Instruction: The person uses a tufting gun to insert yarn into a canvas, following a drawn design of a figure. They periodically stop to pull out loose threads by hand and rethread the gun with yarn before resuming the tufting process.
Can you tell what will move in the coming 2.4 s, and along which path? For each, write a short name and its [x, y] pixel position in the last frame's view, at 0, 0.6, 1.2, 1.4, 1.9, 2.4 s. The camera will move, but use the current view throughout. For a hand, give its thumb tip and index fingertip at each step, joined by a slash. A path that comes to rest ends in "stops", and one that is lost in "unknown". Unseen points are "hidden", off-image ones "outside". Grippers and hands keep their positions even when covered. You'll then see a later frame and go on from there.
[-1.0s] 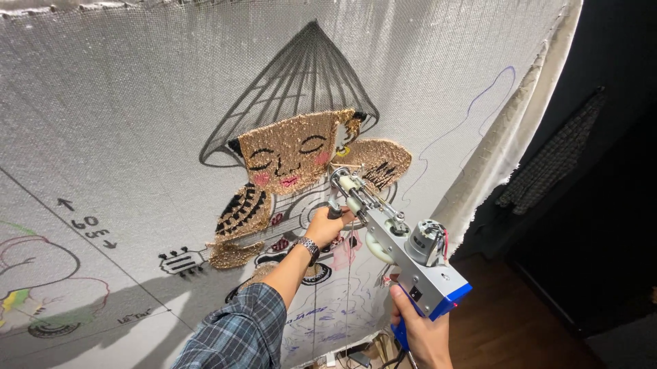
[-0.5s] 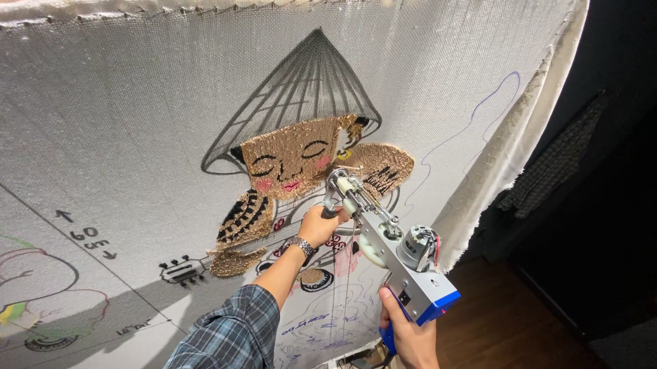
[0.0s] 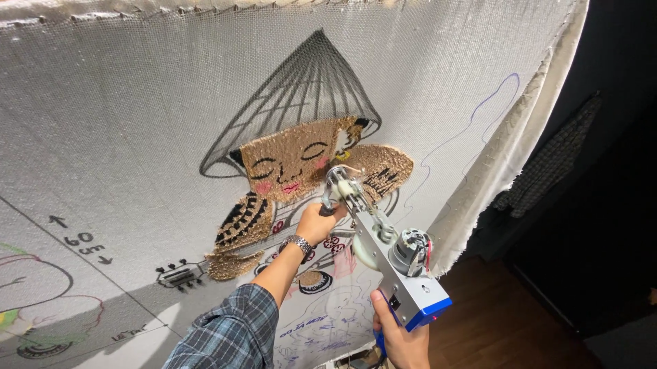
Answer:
silver and blue tufting gun: [388, 255] [394, 250] [391, 247] [399, 243] [400, 239] [405, 236]
left hand: [346, 211]/[344, 213] [349, 202]/[343, 213] [350, 198]/[345, 208] [355, 193]/[347, 205] [354, 190]/[345, 205] [357, 185]/[351, 197]
right hand: [375, 296]/[379, 299] [377, 294]/[380, 293] [377, 291]/[379, 296] [382, 287]/[383, 294] [383, 287]/[386, 292] [385, 283]/[388, 286]

